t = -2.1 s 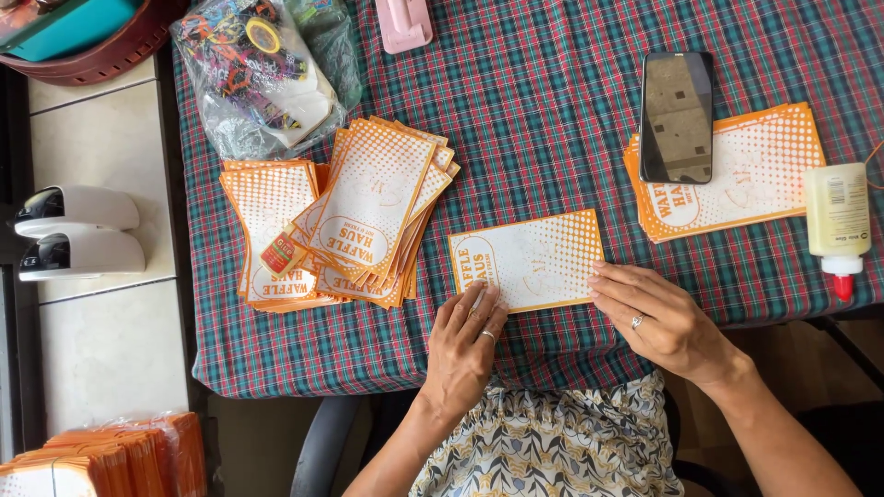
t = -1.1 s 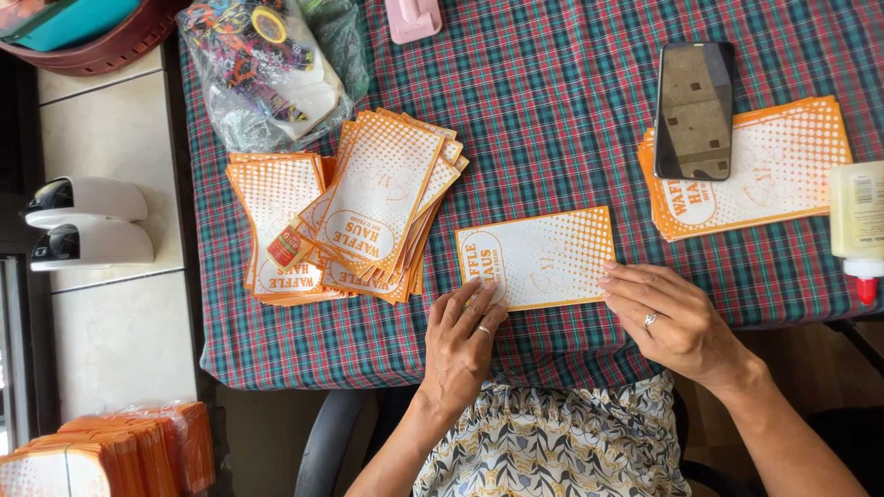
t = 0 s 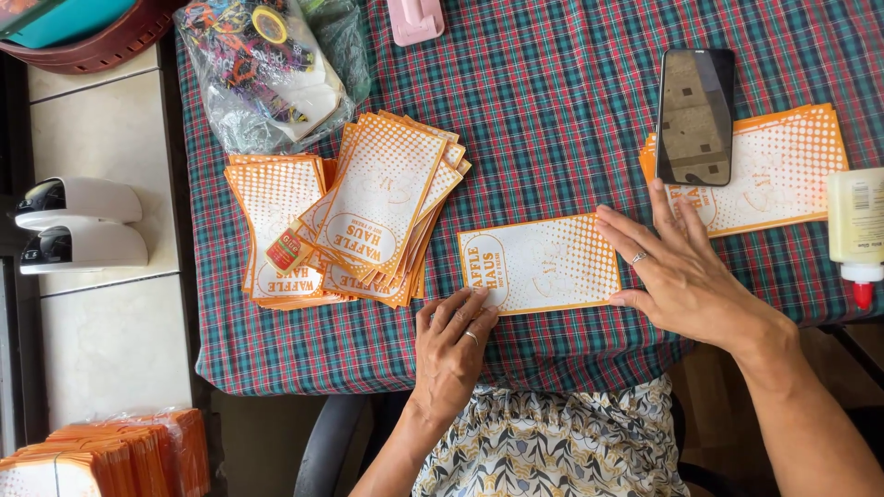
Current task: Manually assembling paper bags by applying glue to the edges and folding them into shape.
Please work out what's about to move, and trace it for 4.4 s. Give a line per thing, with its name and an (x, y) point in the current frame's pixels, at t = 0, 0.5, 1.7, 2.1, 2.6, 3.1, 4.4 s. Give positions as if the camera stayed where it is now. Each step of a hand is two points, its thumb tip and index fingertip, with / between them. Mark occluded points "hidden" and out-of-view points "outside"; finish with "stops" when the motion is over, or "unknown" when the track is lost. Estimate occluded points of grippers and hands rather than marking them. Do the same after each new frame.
orange and white Waffle Haus paper bag: (539, 264) (529, 266) (543, 278) (526, 313) (379, 208) (379, 214) (382, 217)
orange and white Waffle Haus paper bag: (751, 171) (751, 171) (751, 171) (751, 171) (751, 171) (752, 180) (552, 274)
large glue bottle with red tip: (859, 226) (859, 226) (859, 226) (858, 213) outside outside outside
left hand: (489, 319)/(493, 309) (593, 248)/(591, 226) (591, 380)/(562, 274) (486, 335)/(525, 298) (447, 235)/(390, 198) (461, 239)/(429, 209) (535, 322)/(533, 297)
right hand: (619, 301)/(596, 219) (622, 302)/(594, 223) (722, 237)/(711, 199) (817, 238)/outside (829, 227)/(853, 174) (844, 207)/(809, 215) (683, 325)/(656, 280)

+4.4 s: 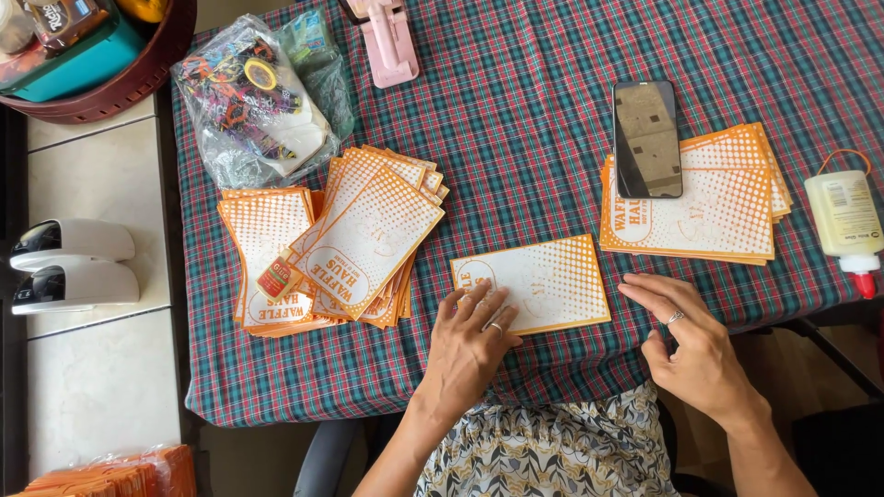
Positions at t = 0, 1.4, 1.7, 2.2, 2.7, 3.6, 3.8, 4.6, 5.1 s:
orange and white Waffle Haus paper bag: (532, 286) (533, 286) (528, 285) (531, 286) (531, 284) (516, 286) stops
large glue bottle with red tip: (845, 224) (845, 224) (845, 224) (845, 224) (845, 224) (874, 216) (776, 246) (644, 234) (661, 301)
left hand: (519, 333)/(515, 308) (521, 304)/(496, 274) (556, 308)/(582, 281) (564, 298)/(569, 292) (590, 332)/(560, 314) (569, 308)/(536, 269) (572, 311)/(534, 280) (578, 346)/(545, 244) (577, 352)/(541, 248)
right hand: (655, 326)/(625, 284) (623, 311)/(580, 287) (635, 309)/(592, 270) (609, 321)/(604, 320) (607, 314)/(608, 301) (841, 220)/(881, 196) (752, 259)/(785, 239) (623, 247)/(644, 224) (649, 320)/(665, 294)

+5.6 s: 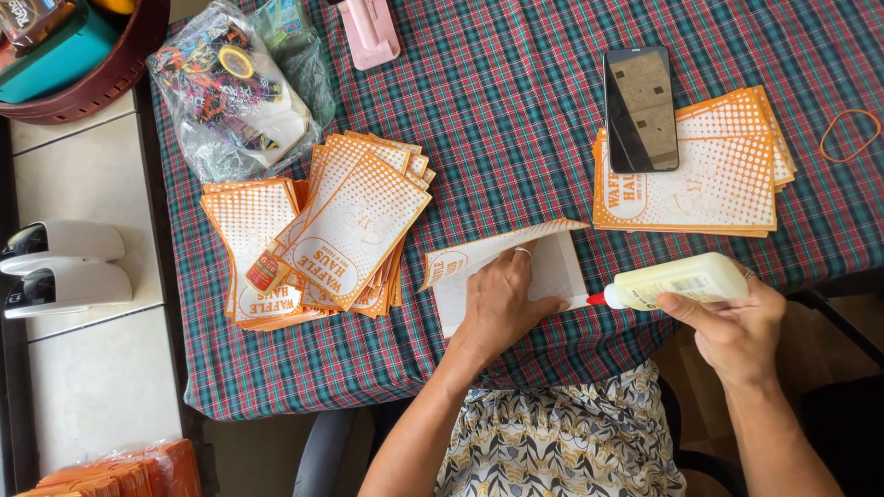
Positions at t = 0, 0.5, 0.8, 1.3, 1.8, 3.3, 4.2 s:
large glue bottle with red tip: (674, 283) (588, 308) (508, 328) (700, 246) (674, 256) stops
left hand: (561, 304)/(525, 270) (528, 266)/(520, 284) (525, 257)/(531, 277) (546, 328)/(550, 324) (466, 333)/(469, 326) (470, 333)/(474, 321) (508, 275)/(525, 240)
right hand: (664, 297)/(682, 282) (586, 325)/(596, 302) (510, 336)/(517, 311) (722, 244)/(749, 219) (630, 275)/(626, 278) (588, 303)/(565, 269) (584, 300)/(546, 226)

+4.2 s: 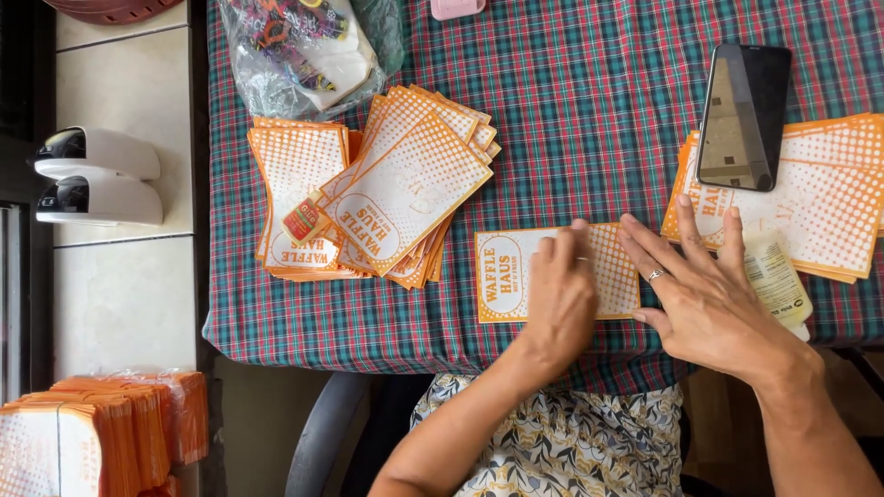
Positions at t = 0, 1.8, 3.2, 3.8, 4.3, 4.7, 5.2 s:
orange and white Waffle Haus paper bag: (557, 273) (408, 174) (400, 175) (427, 186) hidden hidden hidden
orange and white Waffle Haus paper bag: (779, 207) (882, 127) (585, 240) (589, 267) (564, 274) stops
small glue bottle with blue tip: (305, 218) (305, 218) (305, 218) (305, 218) (317, 205) (316, 205) (296, 210)
loose bunch of orange paper bags: (403, 185) (403, 185) (403, 185) (413, 182) (423, 186) (411, 195) (399, 200)
left hand: (558, 273)/(584, 240) (474, 212)/(414, 169) (441, 180)/(414, 135) (458, 197)/(430, 148) (287, 183)/(256, 175) (312, 191)/(274, 182) (305, 192)/(264, 183)
right hand: (637, 315)/(619, 230) outside (627, 268)/(664, 215) (654, 272)/(664, 225) (462, 171)/(510, 150) (418, 166)/(461, 117) (399, 171)/(440, 99)

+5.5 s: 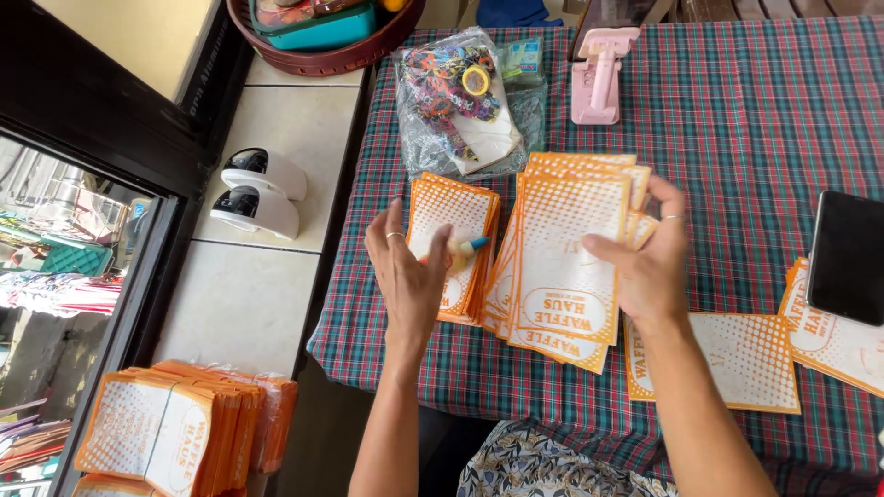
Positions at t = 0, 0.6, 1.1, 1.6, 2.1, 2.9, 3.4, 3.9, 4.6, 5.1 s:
small glue bottle with blue tip: (457, 255) (457, 255) (457, 255) (457, 255) (457, 255) (454, 257) (458, 258) (462, 255) (393, 225) (458, 248)
loose bunch of orange paper bags: (570, 258) (591, 246) (601, 245) (594, 258) (619, 272) (572, 282) (566, 279) (565, 278) (518, 252) (504, 257)
thick stack of orange paper bags: (449, 246) (449, 246) (449, 246) (449, 246) (449, 246) (449, 246) (452, 243) (456, 242) (396, 203) (457, 237)
left hand: (446, 229)/(394, 200) (589, 285)/(518, 219) (611, 291)/(549, 192) (590, 279)/(554, 222) (494, 262)/(478, 211) (455, 268)/(408, 252) (462, 264)/(408, 239) (470, 263)/(417, 236) (381, 231)/(377, 187) (463, 257)/(429, 215)
right hand: (581, 239)/(644, 177) (582, 288)/(683, 203) (575, 291)/(646, 192) (565, 306)/(606, 218) (660, 257)/(641, 257) (589, 286)/(648, 241) (570, 291)/(630, 247) (582, 286)/(625, 228) (533, 260)/(573, 204) (507, 246)/(513, 207)

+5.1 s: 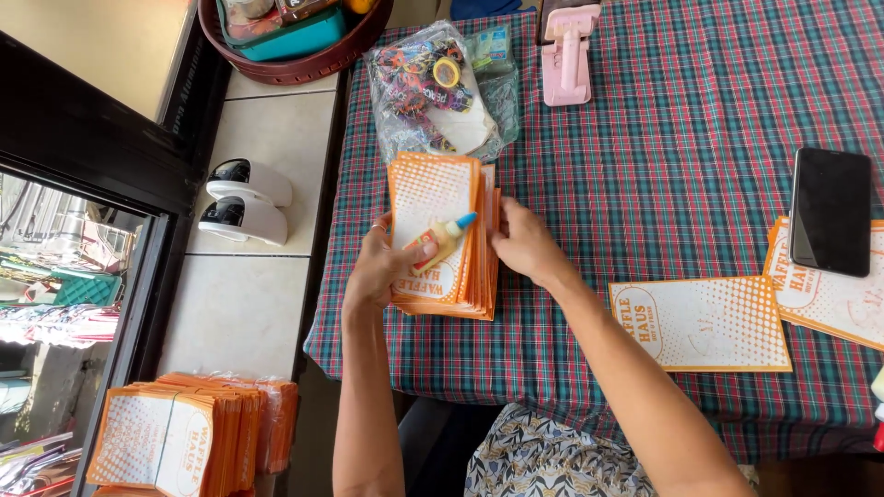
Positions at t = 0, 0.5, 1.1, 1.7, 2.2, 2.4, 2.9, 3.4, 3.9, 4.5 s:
orange and white Waffle Haus paper bag: (700, 324) (700, 324) (704, 321) (705, 330) (679, 316) (665, 319) (653, 322) stops
large glue bottle with red tip: (879, 393) (879, 393) outside outside outside outside (869, 327) (821, 310) (827, 329) (839, 371)
left hand: (441, 251)/(409, 213) (447, 247)/(385, 201) (682, 372)/(691, 345) (677, 345)/(670, 332) (710, 373)/(746, 334) (668, 348)/(692, 335) (688, 343)/(686, 285) (705, 348)/(680, 283) (703, 349)/(678, 281) (702, 350)/(678, 289)
right hand: (487, 237)/(491, 198) (690, 261)/(688, 230) outside (825, 377)/(792, 369) (787, 368)/(749, 319) outside (875, 348)/outside (809, 323)/(842, 302) (817, 341)/(849, 318) (838, 384)/(867, 360)

